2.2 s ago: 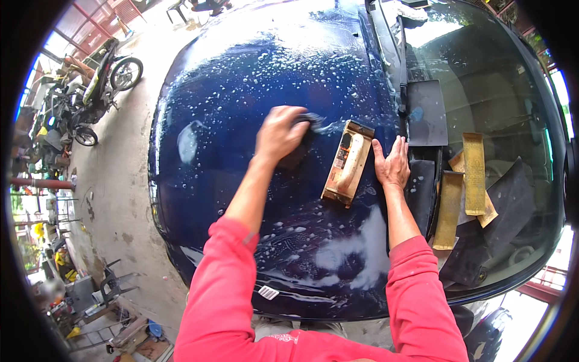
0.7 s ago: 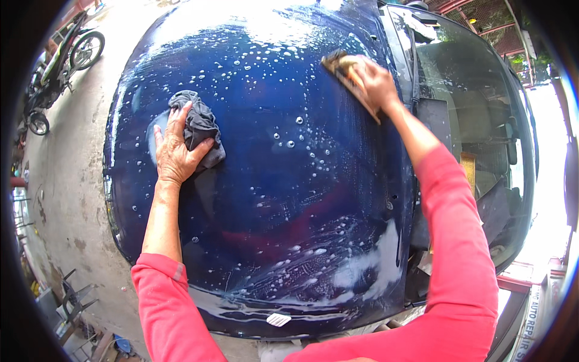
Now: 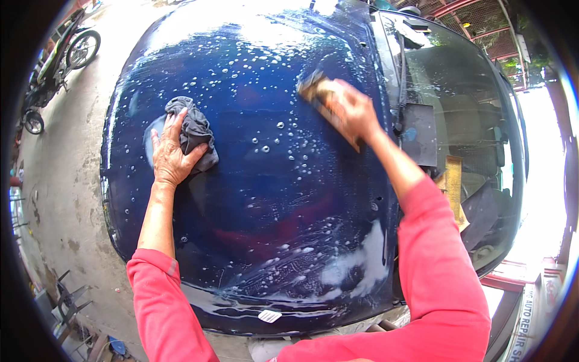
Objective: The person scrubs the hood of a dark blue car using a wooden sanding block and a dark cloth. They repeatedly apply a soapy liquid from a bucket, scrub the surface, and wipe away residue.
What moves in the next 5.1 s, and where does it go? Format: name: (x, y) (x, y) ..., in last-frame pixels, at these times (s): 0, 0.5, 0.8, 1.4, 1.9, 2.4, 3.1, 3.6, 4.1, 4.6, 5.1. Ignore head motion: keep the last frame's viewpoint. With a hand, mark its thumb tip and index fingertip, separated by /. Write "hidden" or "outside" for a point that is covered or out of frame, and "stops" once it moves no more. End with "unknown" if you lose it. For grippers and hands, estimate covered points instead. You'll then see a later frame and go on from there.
wooden sanding block: (329, 109) (321, 117) (339, 71) (334, 86) (334, 84) (331, 106) (350, 122) (359, 131) (361, 143) (267, 112) (256, 83)
right hand: (336, 94)/(335, 83) (328, 105)/(326, 92) (341, 58)/(343, 55) (340, 74)/(340, 68) (339, 71)/(340, 63) (336, 96)/(335, 82) (357, 113)/(355, 99) (369, 116)/(366, 107) (372, 133)/(371, 125) (270, 99)/(272, 92) (267, 69)/(269, 65)

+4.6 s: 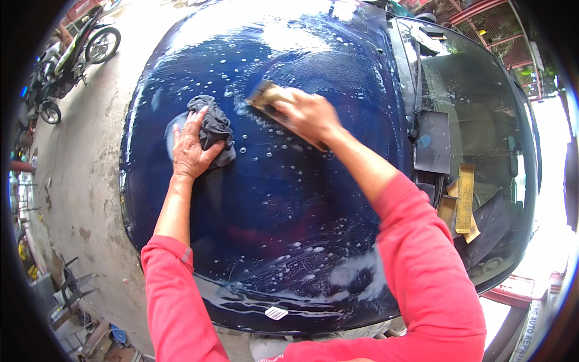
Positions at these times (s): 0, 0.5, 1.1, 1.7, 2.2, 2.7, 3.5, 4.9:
wooden sanding block: (286, 114) (276, 87) (339, 84) (360, 97) (350, 165) (367, 217) (342, 286) (369, 223)
dark gray cloth: (211, 129) (212, 129) (212, 131) (212, 129) (209, 126) (217, 125) (265, 237) (201, 228)
left hand: (223, 142)/(205, 108) (221, 142)/(204, 108) (221, 144)/(203, 109) (221, 143)/(203, 108) (215, 134)/(203, 103) (220, 131)/(222, 117) (277, 249)/(260, 227) (208, 237)/(192, 220)
right hand: (290, 101)/(291, 94) (286, 73)/(289, 69) (330, 65)/(332, 64) (355, 79)/(348, 73) (347, 153)/(346, 141) (373, 189)/(378, 179) (341, 283)/(346, 277) (374, 220)/(376, 219)

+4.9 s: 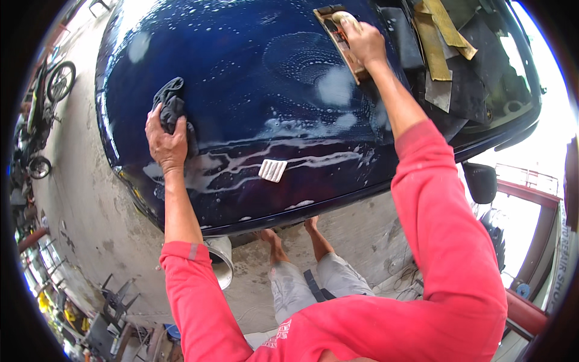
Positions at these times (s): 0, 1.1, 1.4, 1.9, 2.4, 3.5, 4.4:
wooden sanding block: (343, 43) (271, 33) (250, 71) (267, 92) (262, 110) (276, 99) (208, 21)
dark gray cloth: (172, 110) (173, 119) (173, 120) (150, 136) (149, 138) (150, 139) (149, 146)
left hand: (182, 118)/(161, 104) (179, 119)/(156, 110) (180, 116)/(156, 110) (155, 133)/(132, 131) (154, 137)/(132, 135) (155, 137)/(133, 136) (147, 146)/(131, 145)
right hand: (345, 35)/(349, 38) (270, 30)/(272, 23) (257, 71)/(258, 62) (277, 94)/(278, 83) (264, 105)/(268, 88) (276, 95)/(283, 86) (206, 11)/(217, 14)

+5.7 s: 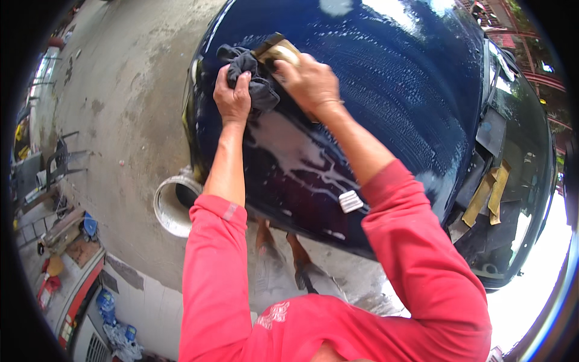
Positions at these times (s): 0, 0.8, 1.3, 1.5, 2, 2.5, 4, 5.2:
wooden sanding block: (286, 69) (365, 148) (320, 118) (328, 116) (334, 139) (310, 128) (335, 144) (272, 61)
dark gray cloth: (248, 76) (210, 125) (210, 124) (210, 124) (210, 124) (212, 123) (429, 190) (452, 122)
left hand: (245, 78)/(235, 69) (222, 124)/(198, 115) (224, 125)/(200, 115) unknown
right hand: (291, 74)/(303, 74) (358, 132)/(360, 126) (315, 105)/(316, 92) (320, 104)/(322, 92) (328, 119)/(328, 112) (298, 111)/(298, 101) (358, 215)/(372, 163) (454, 123)/(469, 121)

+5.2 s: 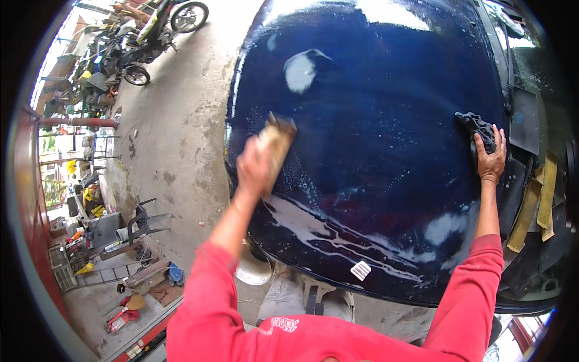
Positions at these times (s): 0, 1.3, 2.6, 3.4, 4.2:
wooden sanding block: (274, 152) (279, 64) (289, 39) (354, 41) (265, 53)
dark gray cloth: (478, 132) hidden (489, 137) stops
left hand: (267, 149)/(262, 139) (275, 60)/(274, 51) (295, 28)/(293, 28) (362, 35)/(357, 32) (259, 57)/(256, 46)

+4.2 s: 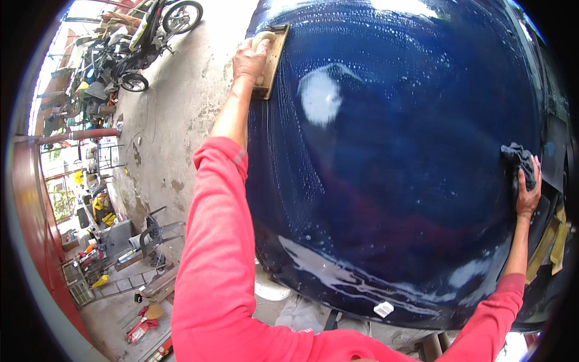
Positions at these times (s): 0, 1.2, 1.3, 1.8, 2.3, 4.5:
wooden sanding block: (269, 62) (292, 94) (295, 186) (294, 184) (320, 208) (255, 304)
left hand: (262, 68)/(258, 54) (284, 94)/(282, 78) (288, 173)/(282, 154) (289, 170)/(287, 154) (314, 195)/(315, 173) (248, 309)/(248, 303)

